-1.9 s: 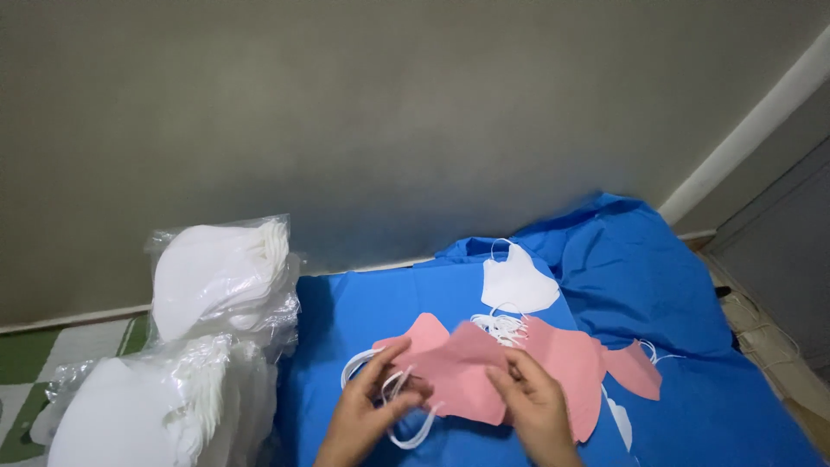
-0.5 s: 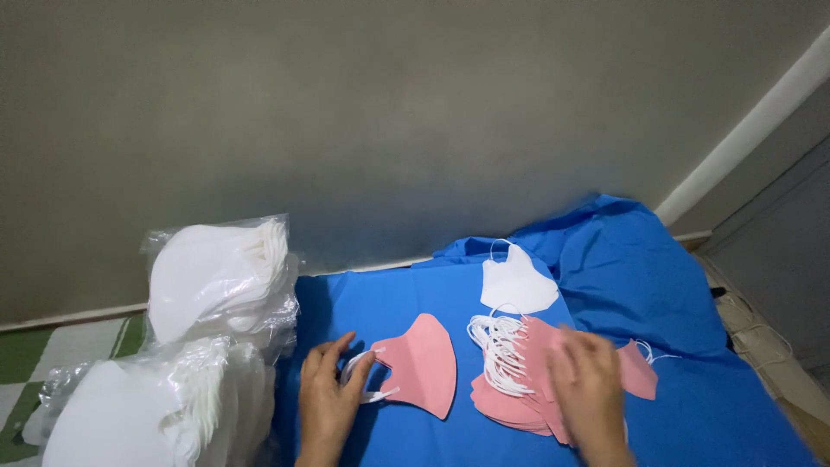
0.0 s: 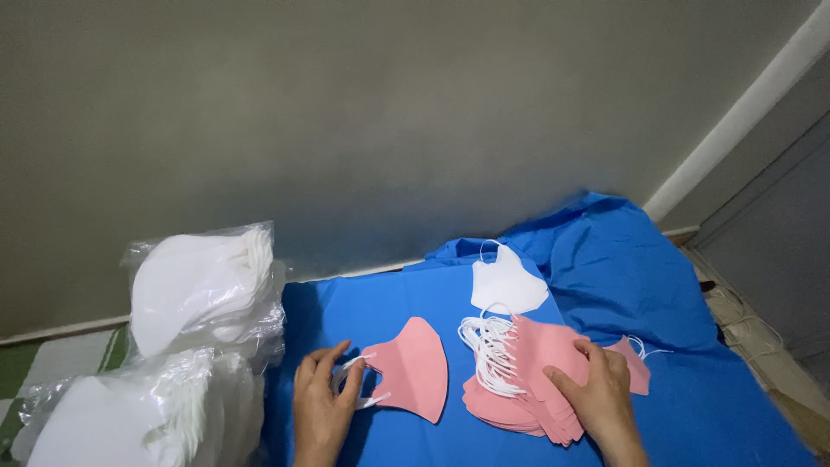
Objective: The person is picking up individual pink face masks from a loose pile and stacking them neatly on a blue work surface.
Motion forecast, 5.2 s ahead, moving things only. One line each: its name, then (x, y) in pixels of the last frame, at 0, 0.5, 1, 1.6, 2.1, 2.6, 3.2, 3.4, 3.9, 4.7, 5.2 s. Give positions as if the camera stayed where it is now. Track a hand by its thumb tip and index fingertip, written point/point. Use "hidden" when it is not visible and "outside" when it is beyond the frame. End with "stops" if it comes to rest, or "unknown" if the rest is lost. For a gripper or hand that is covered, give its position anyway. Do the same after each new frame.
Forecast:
pink face mask: (550, 362) (550, 362) (547, 360) (536, 366) (424, 377) (407, 371) (412, 371) (412, 371) (412, 371) (412, 371) hidden
pink face mask: hidden hidden hidden hidden (552, 370) (552, 370) (552, 370) (552, 370) (552, 370) (545, 366) (421, 376)
left hand: (359, 364)/(349, 343) (362, 366)/(350, 343) (364, 366)/(352, 343) (382, 372)/(372, 340) (371, 376)/(370, 356) (346, 370)/(353, 360) (350, 363)/(349, 349) (353, 362)/(347, 347) (357, 363)/(349, 349) (385, 382)/(376, 346) (353, 365)/(357, 355)
right hand: (548, 366)/(576, 342) (550, 367)/(574, 342) (550, 368)/(569, 342) (551, 374)/(553, 341) (460, 373)/(453, 337) (439, 373)/(432, 333) (470, 380)/(477, 337) (561, 363)/(588, 333) (552, 370)/(582, 340) (546, 375)/(573, 317) (446, 370)/(456, 320)

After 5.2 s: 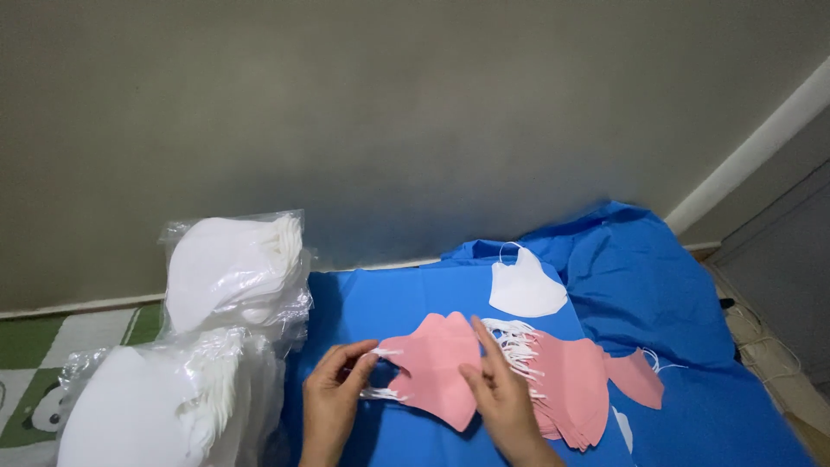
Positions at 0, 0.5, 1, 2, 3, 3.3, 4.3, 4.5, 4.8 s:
pink face mask: (440, 371) (424, 364) (421, 365) (428, 365) hidden hidden hidden hidden hidden
pink face mask: (572, 384) (572, 384) (572, 384) (570, 375) (457, 372) (429, 362) stops
left hand: (373, 355)/(377, 347) (366, 358)/(371, 342) (368, 359)/(373, 347) (372, 356)/(368, 334) (392, 370)/(393, 344) (363, 357)/(367, 346) (368, 355)/(362, 334) stops
right hand: (464, 367)/(476, 319) (449, 363)/(444, 329) (472, 378)/(442, 334) (575, 381)/(603, 350) (485, 366)/(480, 337) (453, 357)/(450, 326) (577, 360)/(607, 334) (573, 371)/(598, 356) (573, 376)/(598, 346)

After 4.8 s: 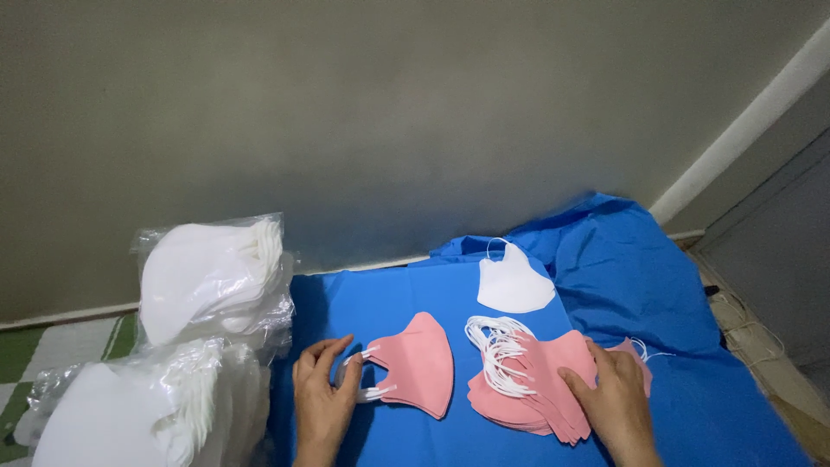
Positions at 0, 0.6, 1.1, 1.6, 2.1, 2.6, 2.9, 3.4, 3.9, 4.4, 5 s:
pink face mask: (556, 372) (472, 409) (409, 365) (405, 363) (410, 360) (410, 360) (410, 360) (410, 360) hidden hidden hidden
pink face mask: hidden hidden (553, 383) (553, 383) (553, 383) (553, 383) (560, 386) (461, 382) (416, 369) (412, 368) (420, 363)
left hand: (356, 359)/(353, 339) (403, 404)/(383, 327) (354, 363)/(357, 352) (350, 366)/(351, 356) (354, 355)/(336, 333) (357, 360)/(348, 337) (367, 360)/(359, 338) (414, 395)/(413, 370) (357, 371)/(356, 357) (353, 364)/(355, 347) (359, 371)/(358, 334)
right hand: (563, 370)/(587, 338) (516, 384)/(512, 369) (442, 345)/(444, 311) (433, 349)/(430, 323) (552, 353)/(570, 326) (567, 373)/(587, 354) (570, 378)/(582, 370) (496, 360)/(497, 335) (443, 361)/(437, 329) (436, 363)/(436, 333) (569, 366)/(600, 349)

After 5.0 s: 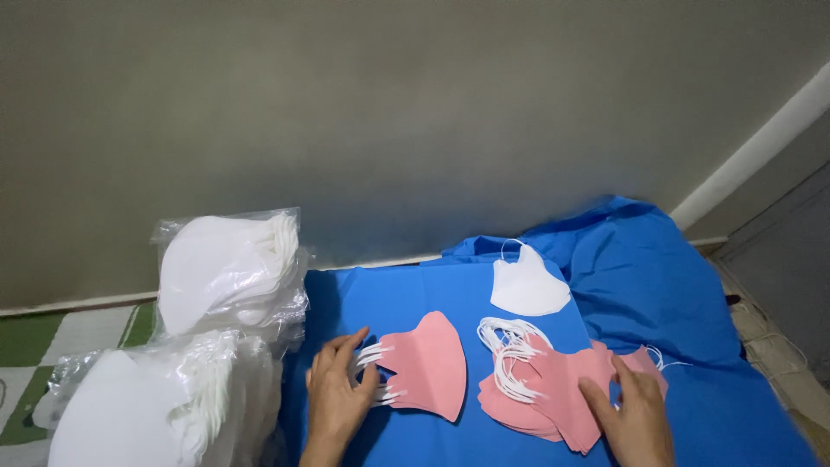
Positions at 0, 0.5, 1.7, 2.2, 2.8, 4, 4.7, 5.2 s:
pink face mask: (568, 394) (568, 394) (483, 413) (422, 365) (419, 366) (428, 366) hidden hidden
pink face mask: hidden hidden (568, 391) (568, 391) (568, 391) (571, 393) (436, 370) (421, 364)
left hand: (369, 368)/(368, 331) (360, 374)/(369, 334) (422, 423)/(416, 341) (361, 360)/(367, 349) (365, 360)/(369, 351) (364, 358)/(364, 332) (369, 359)/(372, 350) (361, 360)/(365, 352)
right hand: (582, 372)/(614, 356) (577, 386)/(606, 366) (517, 400)/(513, 394) (449, 361)/(444, 325) (447, 374)/(442, 343) (605, 392)/(608, 382) (472, 354)/(469, 338) (450, 353)/(452, 326)

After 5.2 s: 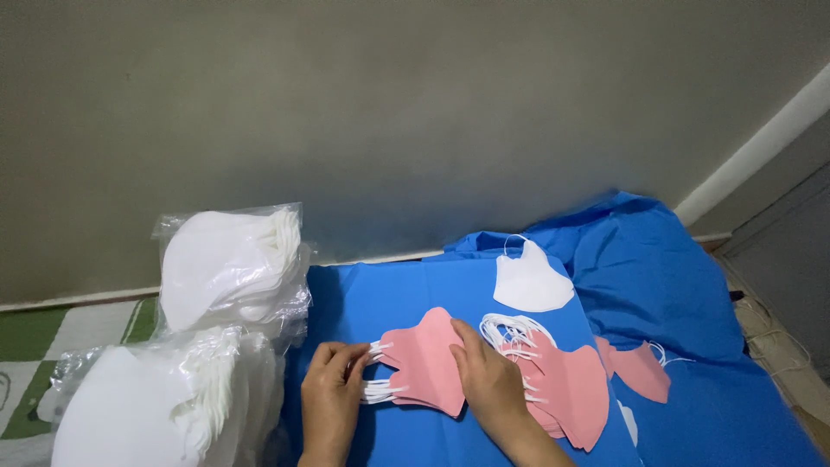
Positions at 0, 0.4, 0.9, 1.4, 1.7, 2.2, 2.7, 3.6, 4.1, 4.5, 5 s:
pink face mask: (572, 392) (572, 392) (572, 392) (572, 392) (572, 392) (572, 392) (572, 392) (569, 388) (552, 397) (470, 381) (425, 362)
left hand: (366, 357)/(370, 349) (368, 357)/(369, 348) (373, 348)/(357, 324) (378, 351)/(362, 328) (380, 352)/(363, 328) (385, 354)/(365, 330) (386, 357)/(367, 331) (386, 357)/(367, 333) (420, 386)/(406, 337) (416, 385)/(423, 363) (365, 360)/(369, 343)
right hand: (455, 350)/(457, 323) (468, 356)/(458, 327) (587, 396)/(613, 373) (580, 397)/(596, 358) (584, 404)/(596, 369) (584, 404)/(596, 399) (583, 399)/(595, 369) (580, 374)/(590, 354) (587, 379)/(568, 355) (510, 357)/(516, 322) (454, 348)/(442, 320)

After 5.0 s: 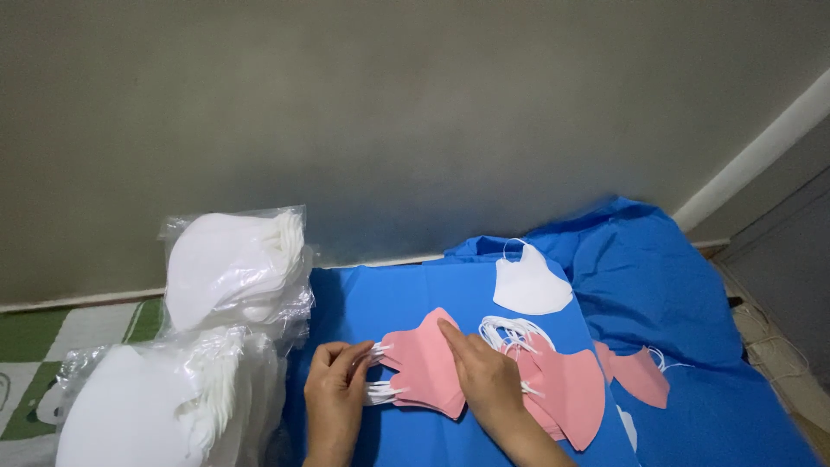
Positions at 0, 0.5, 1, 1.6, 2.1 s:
pink face mask: (569, 394) (569, 394) (569, 394) (574, 416) (447, 376)
left hand: (367, 361)/(370, 344) (375, 360)/(370, 334) (373, 356)/(367, 332) (446, 402)/(424, 331) (377, 358)/(382, 354)
right hand: (455, 350)/(443, 322) (520, 351)/(522, 323) (579, 388)/(606, 372) (617, 399)/(615, 386) (477, 349)/(476, 340)

